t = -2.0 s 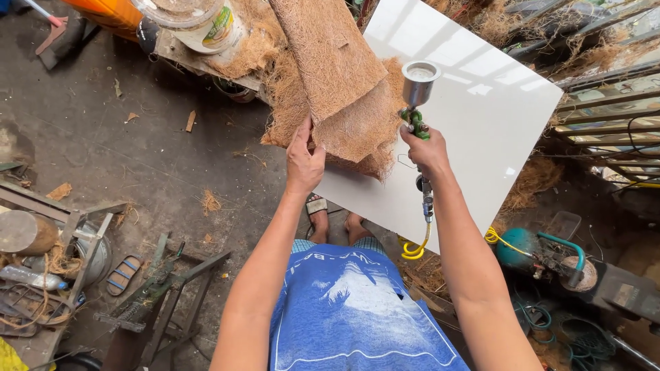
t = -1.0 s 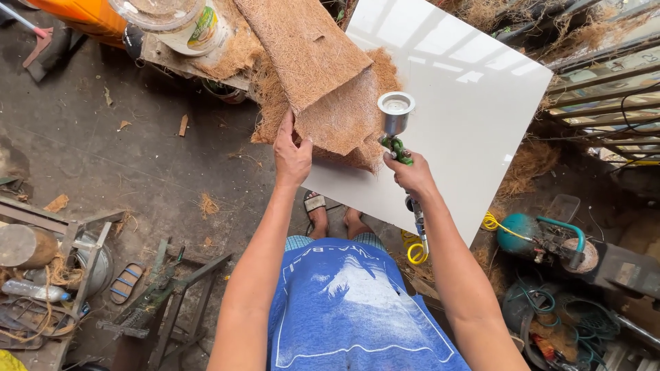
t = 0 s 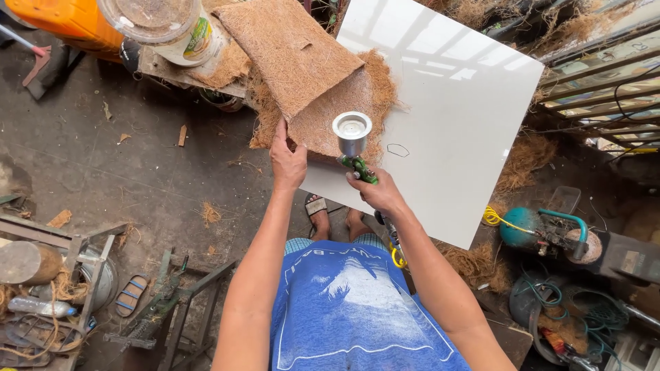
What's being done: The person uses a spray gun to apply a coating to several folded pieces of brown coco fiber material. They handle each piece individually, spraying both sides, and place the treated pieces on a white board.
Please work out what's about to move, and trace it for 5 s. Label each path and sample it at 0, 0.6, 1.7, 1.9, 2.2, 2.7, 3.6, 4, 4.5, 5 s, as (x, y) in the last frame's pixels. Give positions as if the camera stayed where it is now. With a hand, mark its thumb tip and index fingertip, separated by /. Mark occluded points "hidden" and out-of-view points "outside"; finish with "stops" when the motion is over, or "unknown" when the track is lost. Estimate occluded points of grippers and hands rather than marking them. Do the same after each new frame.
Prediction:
spray gun with silver cup and green handle: (354, 158) (386, 162) (391, 180) (394, 184) (399, 184) (404, 178) (397, 154) (404, 158) (440, 161) (419, 139)
coco fiber pouch with pointed flap: (304, 72) (306, 74) (305, 90) (304, 86) (305, 87) (305, 84) (307, 108) (306, 105) (336, 116) (349, 119)
left hand: (299, 148)/(282, 115) (298, 148)/(281, 118) (264, 121)/(256, 126) (272, 116)/(263, 109) (278, 98)/(268, 99) (299, 138)/(289, 134) (331, 162)/(326, 172) (339, 144)/(319, 116) (364, 158)/(364, 145) (357, 158)/(366, 140)
right hand: (348, 180)/(355, 185) (378, 181)/(385, 189) (380, 191)/(385, 198) (382, 195)/(389, 202) (387, 195)/(393, 202) (387, 188)/(392, 198) (386, 166)/(392, 177) (390, 172)/(397, 181) (426, 170)/(429, 177) (409, 151)/(410, 140)

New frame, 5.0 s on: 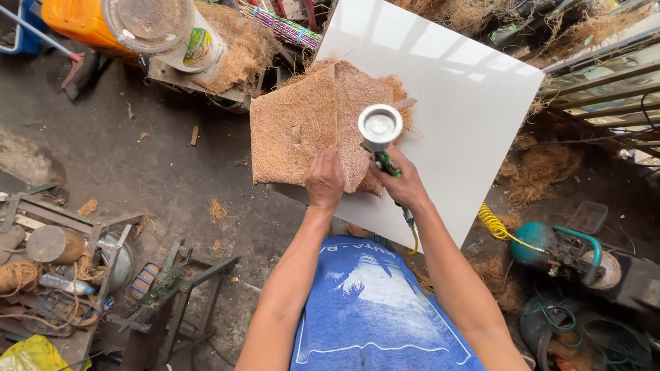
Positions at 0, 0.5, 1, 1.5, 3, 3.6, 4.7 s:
spray gun with silver cup and green handle: (381, 151) (396, 185) (433, 197) (500, 214) (434, 178) (440, 203) (445, 149)
coco fiber pouch with pointed flap: (320, 128) (326, 126) (378, 130) (382, 100) (352, 139) (351, 117) (375, 127)
left hand: (328, 166)/(336, 150) (280, 144)/(289, 125) (309, 121)/(322, 107) (291, 97)/(305, 96) (316, 160)/(333, 148) (353, 90)/(364, 68) (357, 90)/(377, 69)
right hand: (369, 164)/(373, 152) (380, 197)/(384, 192) (415, 208)/(420, 186) (467, 211)/(463, 196) (409, 176)/(416, 170) (415, 205)/(415, 196) (425, 158)/(429, 159)

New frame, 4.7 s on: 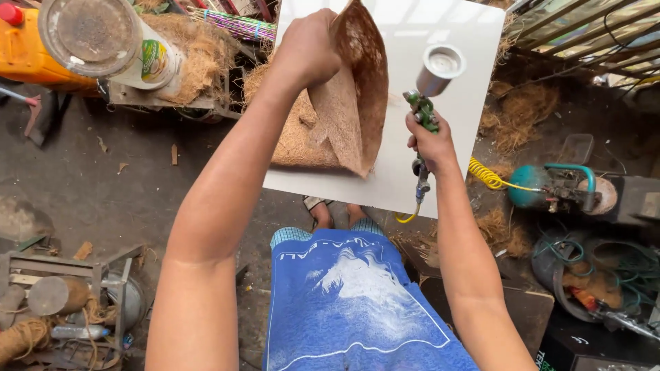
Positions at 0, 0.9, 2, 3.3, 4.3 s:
spray gun with silver cup and green handle: (425, 103) (395, 160) (437, 102) (352, 152) (469, 122)
coco fiber pouch with pointed flap: (351, 93) (365, 91) (338, 101) (267, 101) outside
left hand: (323, 58)/(339, 32) (338, 57)/(363, 51) (316, 69)/(343, 33) (222, 142)/(185, 140) outside
right hand: (408, 116)/(412, 117) (385, 179)/(391, 186) (410, 115)/(412, 122) (344, 174)/(351, 178) (448, 135)/(442, 135)

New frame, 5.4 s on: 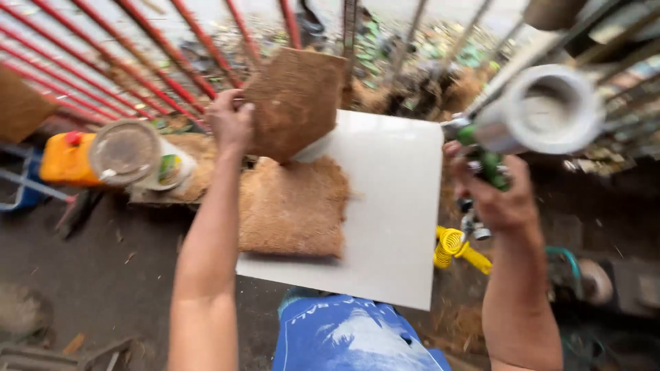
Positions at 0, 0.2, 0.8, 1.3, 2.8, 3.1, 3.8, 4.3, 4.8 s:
spray gun with silver cup and green handle: (490, 142) (327, 131) (300, 119) (323, 89) (314, 57) (323, 55) (302, 95) (293, 97) (291, 107)
coco fiber pouch with pointed flap: (294, 103) (283, 98) (264, 88) (272, 88) (275, 87) (274, 89) (265, 87) (266, 91) (265, 85)
left hand: (248, 105)/(244, 92) (249, 100)/(248, 90) (233, 94)/(235, 79) (231, 94)/(235, 77) (233, 109)/(242, 95) (231, 112)/(241, 100) (231, 107)/(238, 95) (238, 104)/(243, 89) (241, 103)/(241, 85)
right hand: (443, 159)/(452, 173) (326, 153)/(332, 145) (294, 136)/(307, 144) (308, 109)/(324, 121) (306, 80)/(316, 92) (314, 74)/(325, 88) (298, 114)/(308, 124) (286, 115)/(298, 125) (284, 123)/(299, 134)

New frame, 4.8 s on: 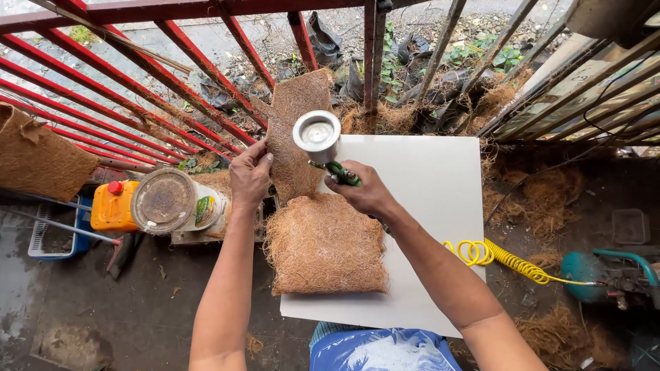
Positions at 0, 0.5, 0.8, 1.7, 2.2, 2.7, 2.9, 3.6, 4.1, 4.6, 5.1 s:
spray gun with silver cup and green handle: (325, 160) (329, 135) (322, 175) (316, 166) (329, 193) (335, 175) (341, 151) (351, 125) (327, 161) (323, 159) (341, 173)
coco fiber pouch with pointed flap: (294, 134) (300, 141) (306, 121) (314, 117) (298, 128) (291, 135) (288, 136) (286, 136) (276, 133) (278, 133) (283, 127)
left hand: (272, 156)/(271, 138) (276, 156)/(278, 137) (276, 154)/(276, 136) (284, 163)/(266, 129) (269, 164)/(251, 132) (255, 169)/(244, 138) (250, 173)/(240, 141) (244, 172)/(234, 139) (241, 166)/(231, 132) (242, 165)/(233, 130) (254, 158)/(240, 129)
right hand: (320, 178)/(336, 185) (327, 160)/(341, 168) (325, 193)/(341, 199) (319, 190)/(332, 194) (330, 211)/(341, 215) (334, 194)/(345, 199) (338, 172)/(350, 179) (345, 146)/(357, 154) (330, 178)/(341, 182) (326, 174)/(337, 179) (341, 192)/(347, 190)

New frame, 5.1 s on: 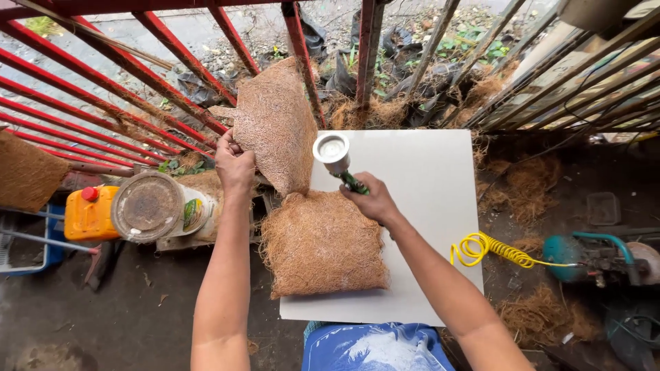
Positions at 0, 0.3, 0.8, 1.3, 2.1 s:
spray gun with silver cup and green handle: (340, 172) (350, 187) (422, 185) (422, 149) (383, 134)
coco fiber pouch with pointed flap: (276, 126) (285, 124) (351, 114) (353, 89) (339, 89)
left hand: (248, 160)/(230, 130) (280, 154)/(276, 134) (304, 93)/(317, 84) (307, 76)/(299, 39) (322, 252)/(311, 232)
right hand: (341, 191)/(347, 189) (349, 208)/(356, 200) (404, 193)/(409, 199) (408, 157)/(411, 164) (372, 149)/(379, 161)

